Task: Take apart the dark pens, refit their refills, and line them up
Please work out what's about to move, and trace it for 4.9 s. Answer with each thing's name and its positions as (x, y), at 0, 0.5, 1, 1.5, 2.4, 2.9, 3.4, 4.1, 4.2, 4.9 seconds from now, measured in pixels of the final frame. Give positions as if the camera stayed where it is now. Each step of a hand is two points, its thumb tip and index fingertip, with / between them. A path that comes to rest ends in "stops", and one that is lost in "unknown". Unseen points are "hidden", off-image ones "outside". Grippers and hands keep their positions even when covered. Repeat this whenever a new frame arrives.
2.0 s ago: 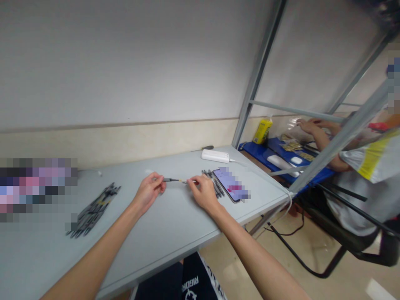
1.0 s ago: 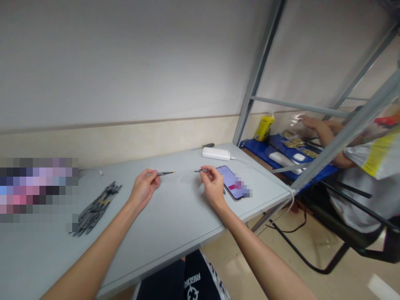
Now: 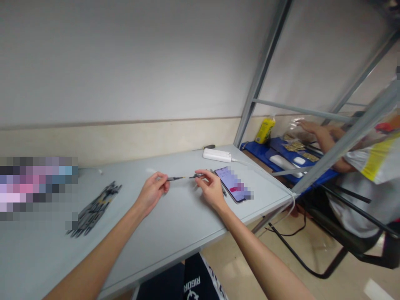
dark pen: (175, 178) (177, 180) (179, 179) (181, 182) (180, 183) (189, 180) (206, 162) (207, 165) stops
left hand: (171, 176)/(165, 180) (173, 178)/(168, 182) (172, 178)/(169, 180) (174, 179)/(169, 181) (172, 180)/(169, 182) (182, 191)/(185, 191) (182, 193)/(183, 186) (181, 193)/(181, 198) stops
right hand: (196, 179)/(195, 173) (194, 179)/(193, 181) (195, 178)/(194, 177) (194, 177)/(193, 189) (190, 182)/(193, 192) (201, 167)/(199, 176) (210, 139)/(210, 153) (210, 140)/(211, 155) (211, 139)/(211, 155) (213, 145)/(214, 158)

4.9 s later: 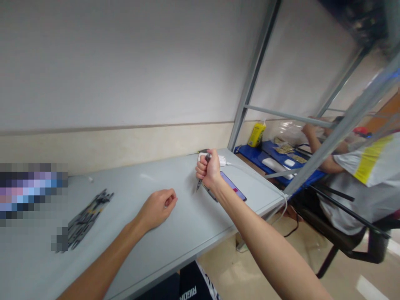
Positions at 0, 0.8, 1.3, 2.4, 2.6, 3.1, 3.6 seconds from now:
dark pen: (203, 172) (188, 175) hidden hidden hidden hidden hidden
left hand: (176, 198)/(175, 204) (146, 183)/(148, 183) (142, 185)/(144, 184) (120, 193)/(125, 189) (119, 194)/(123, 192) (174, 194)/(174, 185) (169, 193)/(174, 194)
right hand: (207, 149)/(208, 162) (183, 176)/(181, 177) (194, 180)/(195, 178) (202, 186)/(196, 186) (191, 193)/(187, 192) (173, 201)/(173, 194) (177, 196)/(178, 189)

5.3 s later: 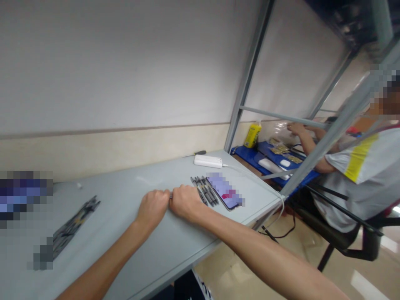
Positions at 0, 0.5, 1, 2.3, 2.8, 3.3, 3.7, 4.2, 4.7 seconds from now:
dark pen: (171, 197) (172, 195) (172, 194) (169, 193) (166, 190) (164, 189) (163, 189) (164, 190) (168, 192)
left hand: (163, 196)/(165, 200) (171, 197)/(171, 195) (169, 193)/(170, 200) (160, 189)/(158, 202) (157, 187)/(155, 199) (158, 187)/(153, 200) (157, 187)/(153, 200) (157, 188)/(153, 202) (160, 190)/(158, 200)
right hand: (173, 195)/(176, 196) (177, 191)/(178, 193) (176, 188)/(180, 192) (181, 199)/(183, 190) (182, 188)/(184, 189) (192, 186)/(191, 182) (201, 185)/(201, 182) (196, 187)/(195, 184) (186, 190)/(184, 195)

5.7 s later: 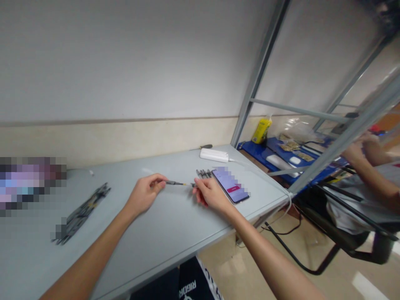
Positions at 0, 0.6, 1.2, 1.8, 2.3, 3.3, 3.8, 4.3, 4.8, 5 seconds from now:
dark pen: (175, 183) (176, 183) (177, 186) (181, 189) (195, 181) (210, 175) (210, 168) (188, 195) (202, 191) (201, 189)
left hand: (165, 183)/(168, 183) (168, 183)/(169, 188) (172, 186)/(172, 193) (175, 188)/(177, 190) (186, 199)/(185, 195) (168, 189)/(169, 192) (166, 189)/(169, 191) (163, 187)/(162, 186) (163, 187)/(162, 184) (155, 183)/(153, 179)
right hand: (194, 178)/(194, 195) (196, 178)/(191, 187) (180, 184)/(186, 188) (180, 197)/(189, 201) (201, 161)/(197, 162) (208, 153)/(212, 163) (213, 140)/(211, 154) (179, 180)/(180, 185) (192, 177)/(196, 167) (194, 192)/(196, 179)

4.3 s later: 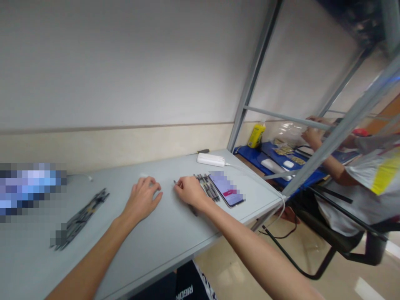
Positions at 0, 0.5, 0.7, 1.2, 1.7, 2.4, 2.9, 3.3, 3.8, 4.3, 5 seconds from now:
dark pen: (185, 198) (198, 195) (198, 193) (196, 187) stops
dark pen: hidden hidden hidden hidden hidden hidden (168, 224) (172, 214) (177, 203) (185, 201) (176, 194)
left hand: (161, 192)/(160, 190) (161, 191)/(160, 188) (153, 188)/(151, 184) (124, 184)/(119, 183) (120, 189)/(117, 190) (125, 192)/(129, 189) (171, 213)/(181, 202) unknown
right hand: (176, 185)/(178, 189) (189, 181)/(193, 172) (191, 196)/(193, 183) (196, 201)/(200, 193) (206, 194)/(207, 192) (210, 192)/(209, 193) (200, 199)/(200, 198) (199, 201)/(198, 202) (181, 216)/(183, 200) (181, 204)/(185, 211) (182, 195)/(185, 194)

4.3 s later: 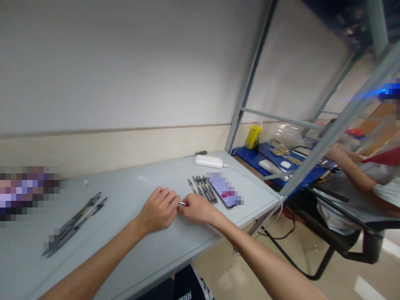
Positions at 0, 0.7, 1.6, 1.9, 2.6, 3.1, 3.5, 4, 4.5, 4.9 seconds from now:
dark pen: (182, 204) (173, 197) (171, 197) (170, 197) (164, 194) (162, 192) (163, 193) (165, 193) (171, 198) (172, 196)
left hand: (174, 206)/(176, 204) (167, 198)/(171, 199) (162, 194)/(158, 201) (162, 194)/(158, 201) (157, 189)/(155, 199) (154, 187)/(152, 196) (156, 187)/(154, 196) (157, 188)/(155, 196) (162, 195)/(159, 200) (162, 196)/(158, 199)
right hand: (178, 207)/(183, 215) (179, 198)/(182, 198) (185, 195)/(187, 205) (186, 193)/(189, 201) (192, 191)/(191, 187) (202, 184)/(200, 185) (198, 185)/(197, 185) (195, 189)/(193, 187) (188, 191)/(189, 206) (188, 195)/(188, 196)

